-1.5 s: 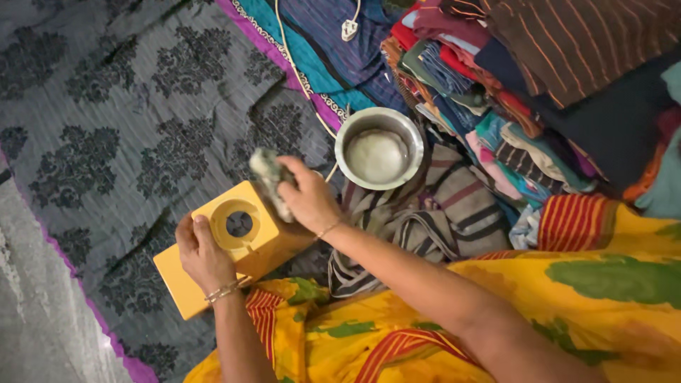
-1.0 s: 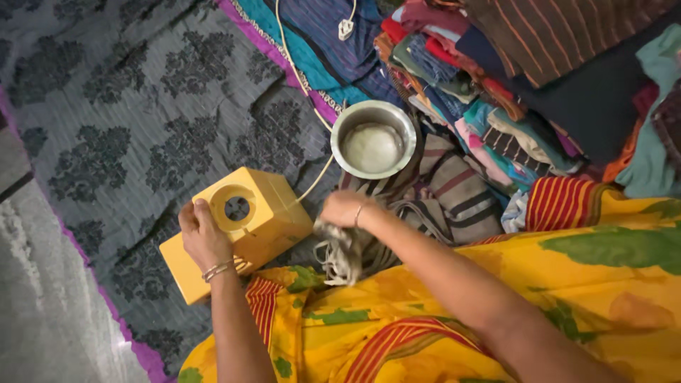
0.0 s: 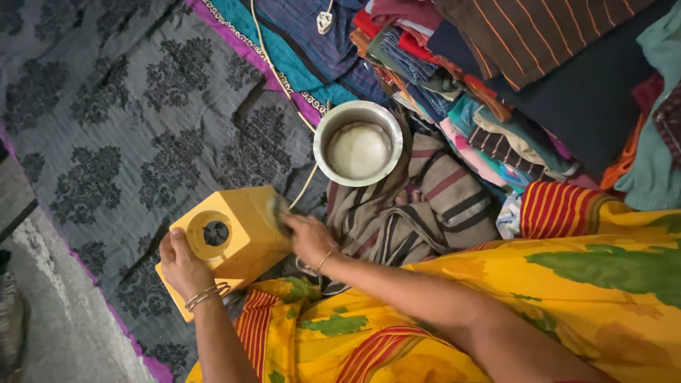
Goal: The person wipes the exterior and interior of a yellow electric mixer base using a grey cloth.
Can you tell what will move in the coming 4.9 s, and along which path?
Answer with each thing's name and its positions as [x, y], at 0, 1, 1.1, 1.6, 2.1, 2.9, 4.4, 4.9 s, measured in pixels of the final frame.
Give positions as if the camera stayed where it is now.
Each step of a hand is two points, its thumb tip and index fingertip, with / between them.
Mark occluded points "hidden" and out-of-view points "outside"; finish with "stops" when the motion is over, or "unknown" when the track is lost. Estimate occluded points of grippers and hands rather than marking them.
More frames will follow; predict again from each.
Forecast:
yellow electric mixer base: [226, 249] [227, 252] [226, 250] [231, 246] [230, 246] [230, 256] [210, 213] [209, 214]
grey cleaning cloth: [283, 215] [252, 183] [264, 185] [272, 183] [280, 204] [311, 225] [252, 192] [291, 219]
left hand: [173, 231]/[176, 229] [174, 236]/[183, 233] [174, 238]/[182, 234] [177, 238]/[185, 236] [180, 228]/[188, 226] [261, 255]/[194, 271] [214, 195]/[159, 208] [195, 202]/[158, 204]
right hand: [298, 234]/[282, 215] [262, 200]/[256, 188] [270, 196]/[266, 189] [271, 192]/[271, 189] [277, 228]/[271, 208] [314, 238]/[315, 223] [269, 203]/[257, 194] [284, 243]/[281, 229]

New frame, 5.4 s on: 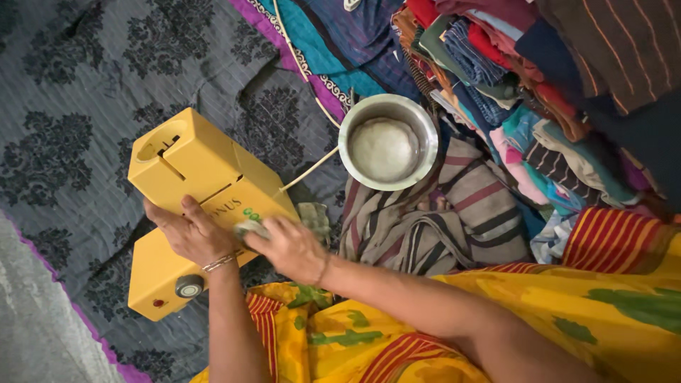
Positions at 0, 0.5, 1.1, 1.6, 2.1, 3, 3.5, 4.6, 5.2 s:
yellow electric mixer base: [209, 209] [201, 205] [203, 201] [204, 202] [205, 205] [208, 189] [183, 180] [156, 162] [163, 158]
grey cleaning cloth: [271, 226] [244, 152] [269, 153] [244, 159] [277, 188] [219, 186] [210, 172] [144, 183] [282, 207]
left hand: [184, 197]/[144, 193] [180, 199]/[138, 195] [184, 197]/[141, 195] [184, 194]/[143, 194] [187, 191]/[147, 192] [190, 173]/[168, 162] [138, 238]/[114, 231] [109, 231]/[130, 205] [109, 226]/[128, 198]
right hand: [262, 243]/[250, 235] [257, 160]/[245, 141] [262, 146]/[264, 139] [252, 163]/[247, 150] [286, 209]/[278, 192] [225, 203]/[195, 193] [220, 189]/[188, 183] [155, 195]/[136, 192] [247, 140]/[238, 116]

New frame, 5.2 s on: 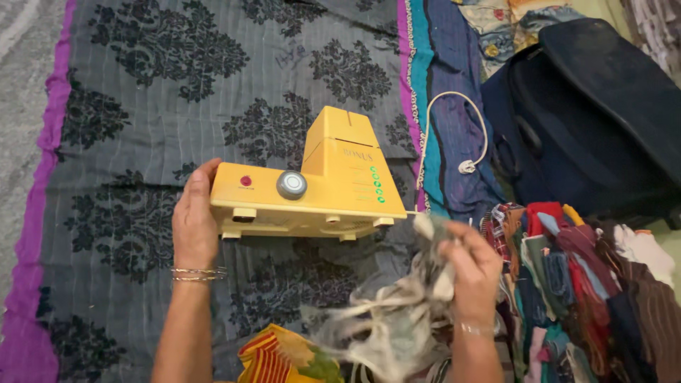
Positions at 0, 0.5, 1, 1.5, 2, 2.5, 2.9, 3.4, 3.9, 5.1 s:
grey cleaning cloth: [410, 298] [344, 210] [216, 181] [253, 188] [333, 243] [341, 191] [374, 250] [346, 251] [318, 249] [272, 232]
left hand: [197, 173]/[218, 162] [192, 173]/[223, 163] [171, 172]/[210, 164] [169, 175]/[219, 159] [182, 169]/[225, 156] [193, 175]/[224, 161] [201, 171]/[226, 160] [205, 173]/[225, 162] [202, 171]/[222, 159] [177, 167]/[221, 157]
right hand: [440, 246]/[436, 227] [341, 224]/[338, 209] [228, 190]/[209, 173] [251, 190]/[236, 158] [359, 224]/[345, 202] [352, 199]/[340, 173] [401, 237]/[393, 218] [366, 238]/[359, 217] [333, 266]/[327, 244] [284, 247]/[271, 229]

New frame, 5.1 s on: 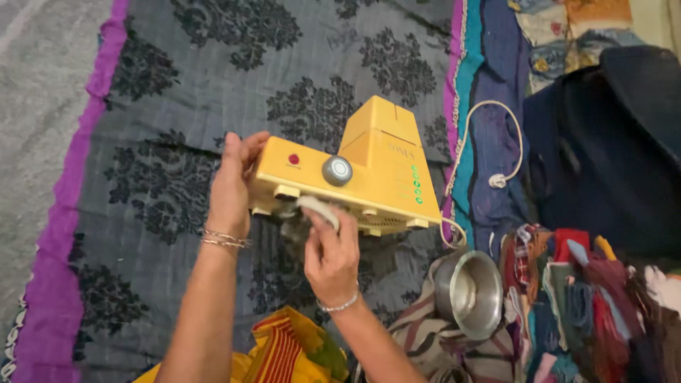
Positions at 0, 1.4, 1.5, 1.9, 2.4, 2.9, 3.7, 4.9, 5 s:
yellow electric mixer base: [360, 173] [350, 175] [353, 176] [353, 174] [357, 166] [351, 170] [343, 178] [329, 175] [325, 172]
grey cleaning cloth: [309, 218] [245, 214] [250, 219] [261, 217] [324, 200] [390, 190] [367, 187] [375, 114] [387, 121]
left hand: [229, 139]/[267, 137] [182, 136]/[233, 133] [196, 136]/[244, 137] [248, 147]/[261, 140] [247, 145]/[254, 134] [245, 150]/[250, 140] [243, 147]/[251, 140] [242, 156]/[238, 132] [238, 156]/[235, 131]
right hand: [317, 236]/[309, 215] [248, 248]/[237, 228] [259, 253]/[249, 233] [272, 238]/[267, 225] [315, 234]/[312, 216] [360, 219]/[373, 192] [353, 199]/[364, 174] [364, 136]/[387, 115] [366, 149]/[387, 133]

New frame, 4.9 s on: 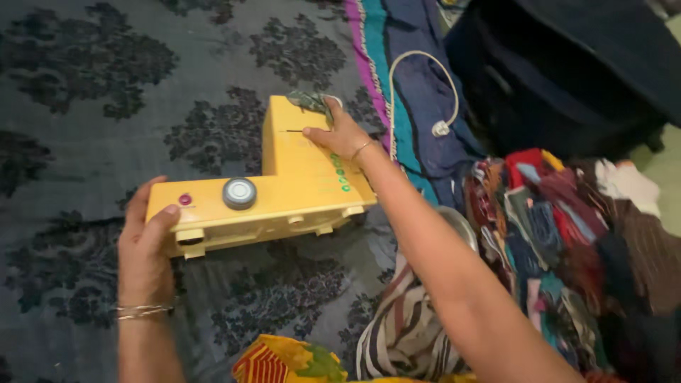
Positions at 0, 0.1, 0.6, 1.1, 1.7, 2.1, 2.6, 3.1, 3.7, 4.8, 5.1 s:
yellow electric mixer base: [282, 186] [277, 185] [286, 218] [302, 271] [295, 295] [269, 300] [247, 301] [262, 296] outside [364, 354] [352, 360]
grey cleaning cloth: [312, 103] [326, 106] [356, 178] [370, 223] [365, 261] [450, 270] [387, 292] [462, 337] [358, 257] [283, 223] [302, 206]
left hand: [171, 208]/[162, 181] [167, 210]/[158, 182] [160, 280]/[145, 230] [176, 353]/[148, 302] [161, 351]/[130, 300] [154, 347]/[122, 299] [140, 332]/[112, 291] [137, 335]/[112, 307] [359, 356]/[318, 296] [359, 323]/[312, 284] [356, 325]/[311, 288]
right hand: [308, 131]/[325, 98] [313, 144]/[333, 117] [329, 195]/[344, 168] [341, 253]/[364, 216] [347, 291]/[360, 255] [452, 281]/[464, 240] [370, 339]/[350, 334] [485, 326]/[456, 323] [369, 270]/[359, 246] [310, 225]/[287, 218] [316, 211]/[309, 206]

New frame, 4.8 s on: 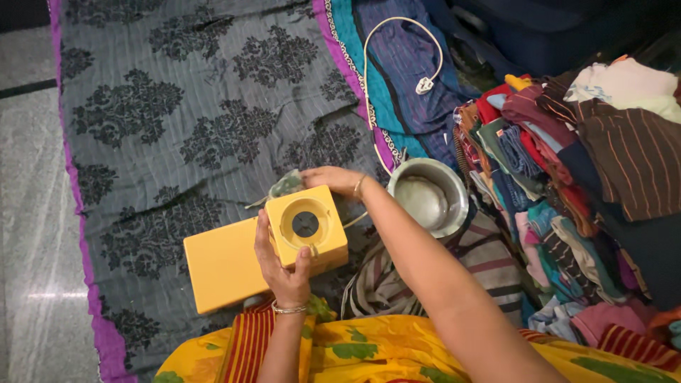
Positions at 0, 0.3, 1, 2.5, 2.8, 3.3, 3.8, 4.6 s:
yellow electric mixer base: [268, 252] [263, 259] [267, 267] [270, 250] [271, 244] [258, 268] stops
grey cleaning cloth: [285, 186] [313, 173] [344, 215] [250, 214] [304, 245] [248, 301] [287, 316] [296, 339]
left hand: [306, 244]/[262, 216] [306, 246]/[261, 219] [303, 247]/[261, 222] [309, 267]/[292, 242] [282, 275]/[268, 248] [231, 329]/[223, 299] [231, 316]/[235, 304] [268, 353]/[262, 294]
right hand: [305, 183]/[292, 183] [324, 174]/[322, 172] [342, 202]/[347, 195] [235, 248]/[231, 226] [268, 278]/[270, 269] [252, 287]/[244, 273] [293, 280]/[278, 272] [316, 338]/[295, 312]

